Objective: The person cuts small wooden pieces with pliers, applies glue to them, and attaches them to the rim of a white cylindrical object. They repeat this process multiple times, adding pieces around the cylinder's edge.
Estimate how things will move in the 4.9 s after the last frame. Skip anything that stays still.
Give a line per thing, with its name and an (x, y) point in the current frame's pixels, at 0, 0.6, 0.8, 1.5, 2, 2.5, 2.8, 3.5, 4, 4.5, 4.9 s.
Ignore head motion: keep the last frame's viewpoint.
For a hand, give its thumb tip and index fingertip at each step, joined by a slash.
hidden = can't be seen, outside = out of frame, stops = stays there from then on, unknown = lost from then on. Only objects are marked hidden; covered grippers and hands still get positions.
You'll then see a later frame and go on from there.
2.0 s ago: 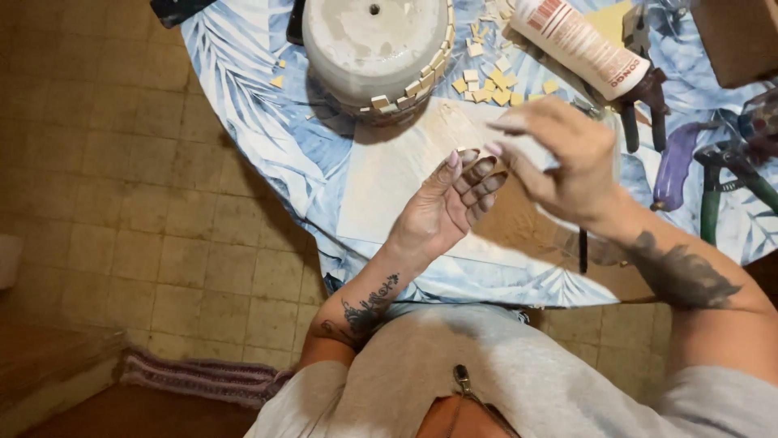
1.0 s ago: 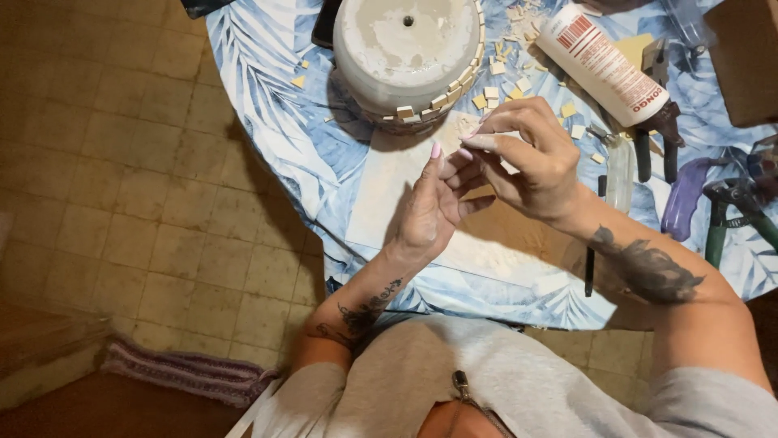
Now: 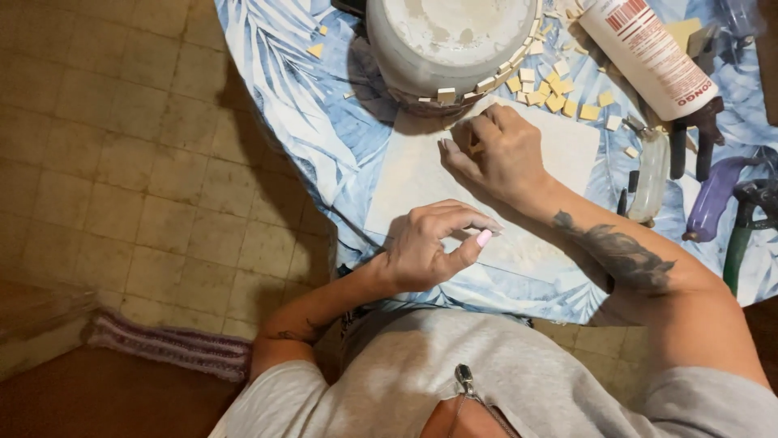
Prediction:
small yellow square tile: (502, 115) (473, 138) (508, 145) (541, 171) (510, 146) (491, 80) (493, 75) stops
left hand: (488, 238)/(498, 229) (460, 193)/(475, 184) (479, 181)/(481, 147) (531, 188)/(535, 159) (509, 191)/(509, 134) (468, 137)/(472, 105) (472, 138)/(478, 102) (476, 140)/(482, 106) (475, 144)/(479, 112) (467, 140)/(471, 108) (472, 145)/(477, 116)
right hand: (448, 143)/(474, 138) (475, 141)/(489, 138) (508, 149)/(520, 146) (550, 164)/(561, 161) (519, 137)/(527, 136) (485, 89)/(501, 65) (482, 86)/(500, 61) (478, 81)/(538, 34) (479, 78)/(533, 17) (516, 53)/(552, 6) (488, 71)/(539, 26)

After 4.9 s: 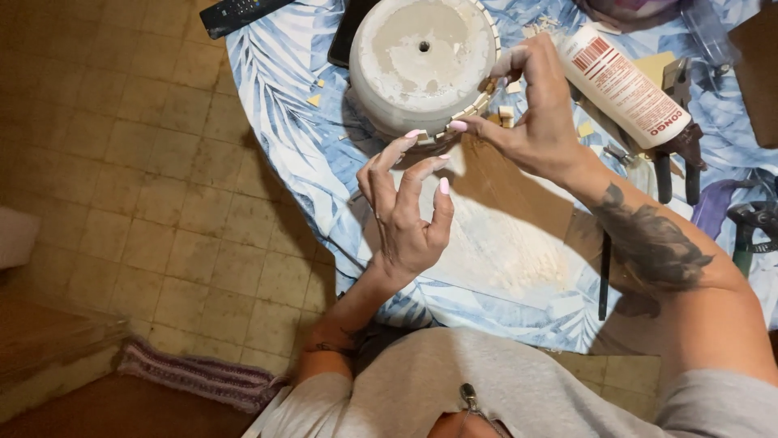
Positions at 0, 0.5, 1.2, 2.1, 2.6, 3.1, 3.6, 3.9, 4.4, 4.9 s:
left hand: (439, 184)/(442, 159) (441, 185)/(446, 161) (447, 168)/(449, 145) (447, 170)/(446, 147) (447, 173)/(445, 149) (445, 179)/(442, 153) (451, 182)/(448, 156) (447, 180)/(446, 156) (449, 182)/(445, 158) (467, 204)/(462, 181)
right hand: (454, 119)/(495, 79) (450, 116)/(491, 83) (480, 167)/(476, 131) (473, 160)/(458, 122) (469, 163)/(460, 125) (481, 149)/(485, 113) (478, 163)/(464, 126) (475, 159)/(465, 121) (472, 147)/(464, 120) (501, 159)/(511, 108)

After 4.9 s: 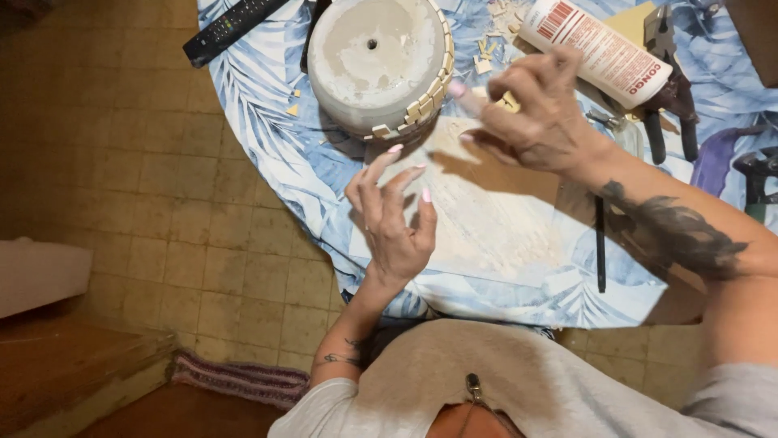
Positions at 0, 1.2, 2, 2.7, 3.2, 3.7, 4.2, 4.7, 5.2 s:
small yellow square tile: hidden hidden hidden (524, 210) (502, 228) (503, 227) (512, 247) hidden hidden
left hand: (424, 190)/(418, 168) (487, 233)/(494, 209) (594, 132)/(614, 122) (514, 205)/(525, 195) (501, 217)/(511, 203) (504, 230)/(507, 205) (495, 279)/(490, 238) (498, 298)/(489, 242) (498, 300)/(491, 242)
right hand: (459, 141)/(455, 89) (619, 120)/(607, 108) (624, 209)/(637, 213) (530, 199)/(525, 232) (498, 212)/(502, 242) (503, 214)/(504, 245) (523, 245)/(534, 247) (460, 153)/(470, 159) (464, 169)/(476, 174)

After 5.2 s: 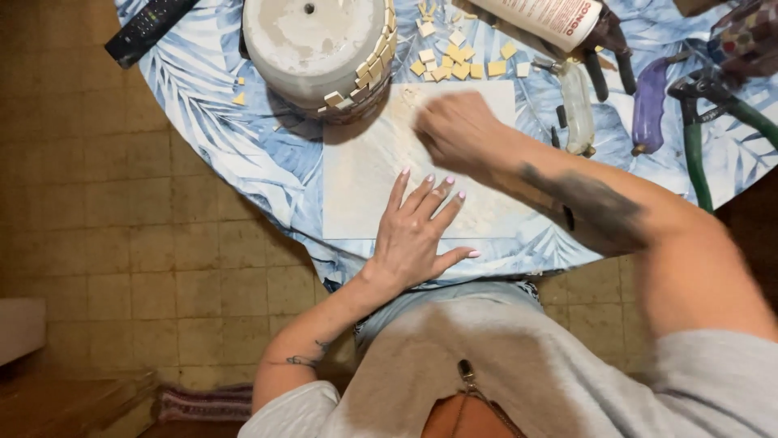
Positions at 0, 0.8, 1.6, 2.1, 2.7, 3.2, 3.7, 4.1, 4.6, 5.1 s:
left hand: (479, 252)/(463, 197) (482, 257)/(462, 197) (481, 258)/(462, 196) (481, 260)/(463, 197) (483, 259)/(462, 197) (482, 255)/(465, 197) (478, 191)/(481, 150) (479, 193)/(485, 157) (472, 188)/(475, 173) (488, 191)/(483, 174)
right hand: (426, 133)/(438, 137) (446, 144)/(459, 154) (477, 177)/(488, 182) (493, 190)/(502, 193) (481, 183)/(491, 185) (489, 187)/(500, 188) (487, 159)/(501, 193) (485, 159)/(500, 196) (490, 153)/(499, 186) (488, 158)/(500, 188)

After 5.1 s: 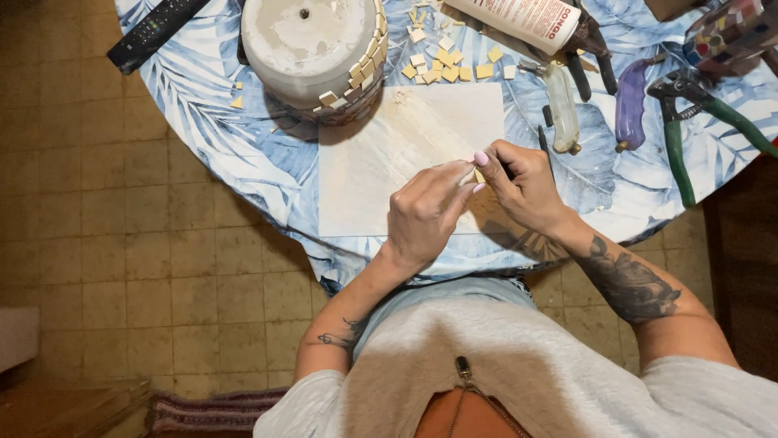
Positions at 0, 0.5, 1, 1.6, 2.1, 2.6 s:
left hand: (478, 183)/(472, 167) (471, 183)/(468, 170) (468, 242)/(453, 195) (472, 249)/(455, 196) stops
right hand: (477, 153)/(490, 182) (476, 164)/(489, 188) (470, 175)/(475, 176) (476, 176)/(481, 177) (479, 176)/(487, 181) (466, 170)/(473, 170)

